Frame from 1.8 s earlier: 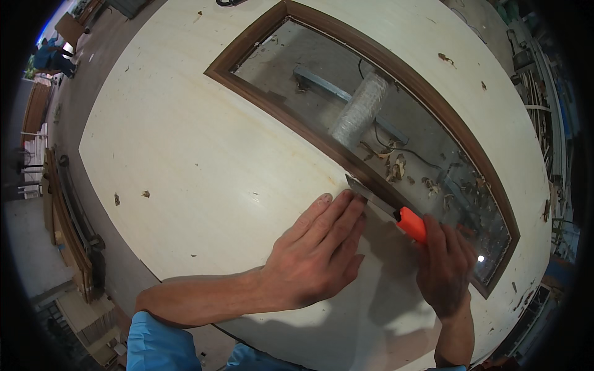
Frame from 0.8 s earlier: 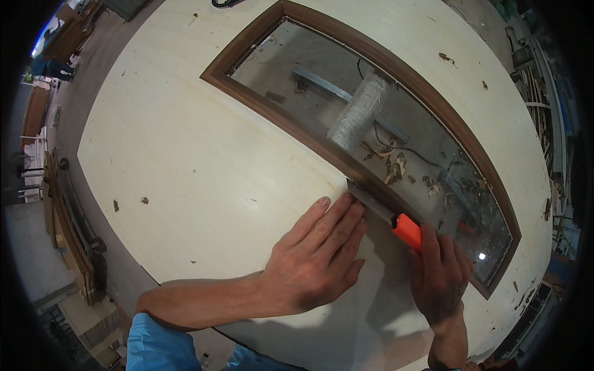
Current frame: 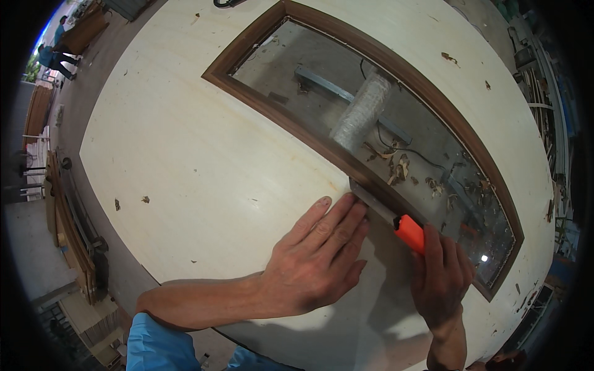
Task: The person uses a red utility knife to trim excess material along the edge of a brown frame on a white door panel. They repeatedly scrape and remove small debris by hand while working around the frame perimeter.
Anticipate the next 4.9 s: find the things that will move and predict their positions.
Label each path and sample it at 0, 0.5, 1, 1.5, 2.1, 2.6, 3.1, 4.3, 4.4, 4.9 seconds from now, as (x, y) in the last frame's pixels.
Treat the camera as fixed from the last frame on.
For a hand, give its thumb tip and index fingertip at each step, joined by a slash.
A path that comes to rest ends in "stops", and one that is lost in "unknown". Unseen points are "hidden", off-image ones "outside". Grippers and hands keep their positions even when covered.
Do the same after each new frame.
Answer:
left hand: (353, 262)/(359, 226) (353, 261)/(362, 215) (352, 262)/(363, 220) (353, 264)/(362, 242) (332, 274)/(345, 234) (336, 274)/(346, 230) (339, 271)/(347, 223) (337, 269)/(346, 238) stops
right hand: (410, 250)/(429, 222) (404, 253)/(422, 227) (425, 238)/(430, 230) (419, 243)/(427, 224) (415, 251)/(407, 218) (412, 253)/(411, 217) (410, 249)/(408, 219) (418, 252)/(413, 217) (417, 252)/(413, 216) (412, 250)/(410, 218)

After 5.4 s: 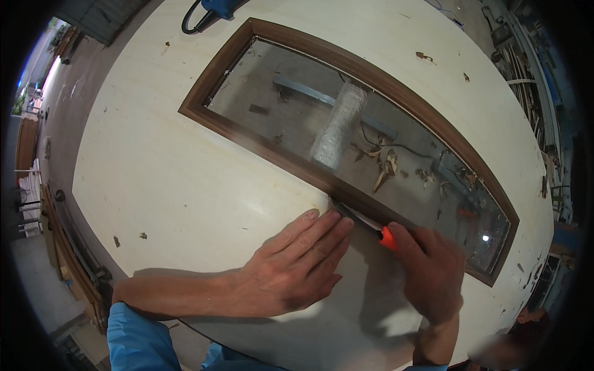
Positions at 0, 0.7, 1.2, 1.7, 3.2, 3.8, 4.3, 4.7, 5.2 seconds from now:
red utility knife: (390, 238) (394, 244) (389, 229) (390, 230) (383, 234) (377, 233) (378, 229) (380, 238) (384, 230)
left hand: (332, 275)/(337, 243) (330, 291)/(331, 279) (324, 273)/(335, 256) (326, 267)/(331, 240) (323, 266)/(330, 240) (320, 266)/(322, 242) (319, 267)/(324, 238) (319, 269)/(322, 249) (321, 268)/(326, 240)
right hand: (405, 250)/(394, 226) (411, 252)/(398, 229) (406, 244)/(395, 218) (409, 247)/(397, 218) (398, 249)/(392, 222) (396, 253)/(390, 222) (393, 247)/(388, 217) (394, 251)/(390, 224) (401, 249)/(396, 218)

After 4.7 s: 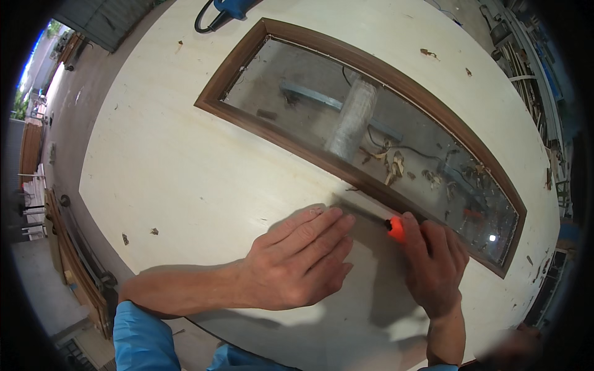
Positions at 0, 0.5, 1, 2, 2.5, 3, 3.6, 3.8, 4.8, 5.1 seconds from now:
red utility knife: (396, 228) (399, 220) (396, 230) (404, 221) (403, 224) (424, 246) (442, 268) (439, 259) (306, 334) (306, 334)
small loose metal blade: hidden hidden hidden hidden hidden hidden hidden hidden (353, 219) (367, 209)
left hand: (337, 261)/(341, 239) (339, 260)/(344, 230) (333, 260)/(340, 232) (336, 261)/(346, 225) (329, 249)/(335, 223) (312, 216)/(315, 192) (210, 159)/(211, 139) (262, 220)/(265, 204) (232, 131)/(251, 112) (233, 127)/(256, 111)
right hand: (409, 240)/(406, 212) (416, 238)/(411, 206) (410, 244)/(406, 217) (418, 239)/(415, 209) (415, 239)/(411, 218) (425, 257)/(435, 235) (446, 279)/(459, 262) (444, 273)/(455, 257) (346, 225)/(354, 222) (359, 220)/(361, 223)

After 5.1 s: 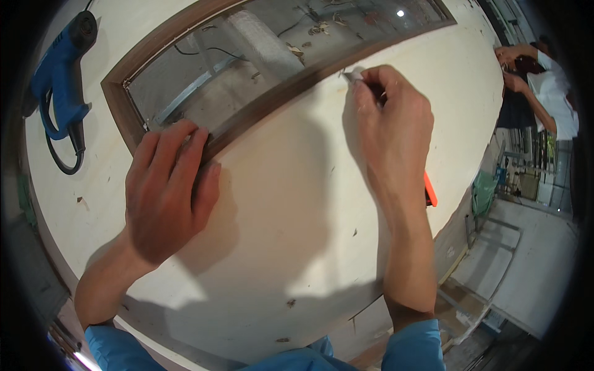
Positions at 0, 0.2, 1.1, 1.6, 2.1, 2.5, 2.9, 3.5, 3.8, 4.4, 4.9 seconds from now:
small loose metal blade: (356, 77) (360, 78) (353, 77) (346, 85) (359, 78) (355, 75) (345, 83) (354, 77) (335, 86) (326, 93) (360, 74)
left hand: (202, 170)/(198, 135) (205, 170)/(200, 131) (220, 173)/(211, 130) (220, 174)/(211, 129) (221, 176)/(212, 130) (222, 174)/(212, 129) (223, 174)/(212, 128) (224, 176)/(213, 130) (224, 176)/(213, 130) (219, 183)/(210, 133) (221, 186)/(211, 134)
right hand: (364, 88)/(364, 89) (371, 86)/(368, 87) (353, 86)/(359, 88) (351, 91)/(355, 95) (361, 79)/(371, 84) (354, 80)/(365, 85) (343, 90)/(353, 95) (357, 84)/(365, 87) (341, 99)/(342, 98) (332, 105)/(334, 103) (368, 79)/(370, 78)

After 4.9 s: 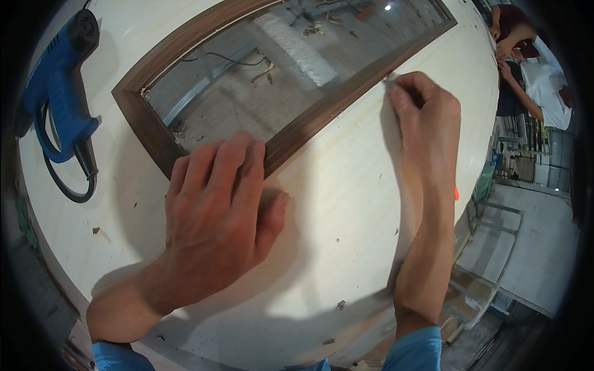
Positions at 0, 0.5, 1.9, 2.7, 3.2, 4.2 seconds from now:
red utility knife: (450, 184) (450, 184) (450, 184) (450, 184) (443, 164) (448, 70)
small loose metal blade: (389, 83) (378, 89) (387, 83) hidden hidden hidden
left hand: (268, 201)/(257, 147) (269, 197)/(256, 146) (269, 200)/(255, 147) (252, 206)/(255, 158) (258, 215)/(269, 176) (407, 170)/(406, 130)
right hand: (397, 88)/(397, 86) (383, 99)/(381, 94) (391, 86)/(390, 83) (424, 183)/(426, 177) (430, 179)/(439, 152) (455, 84)/(447, 59)

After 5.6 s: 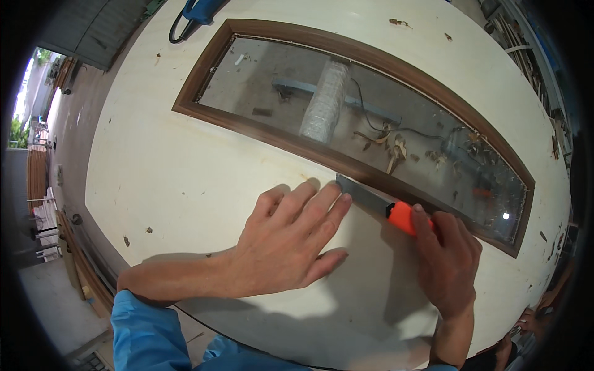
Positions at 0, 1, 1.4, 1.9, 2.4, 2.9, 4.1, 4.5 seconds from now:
red utility knife: (400, 215) (398, 210) (396, 210) (393, 212) (391, 210) (407, 223) (412, 201) (403, 228)
left hand: (337, 255)/(341, 201) (332, 251)/(339, 196) (336, 250)/(340, 194) (337, 247)/(337, 193) (340, 247)/(335, 193) (333, 249)/(340, 212) (337, 253)/(340, 213) (332, 266)/(329, 250)
right hand: (421, 236)/(415, 204) (425, 235)/(416, 201) (415, 233)/(411, 196) (409, 233)/(409, 200) (412, 233)/(405, 195) (414, 240)/(418, 205) (422, 225)/(420, 189) (420, 237)/(414, 208)

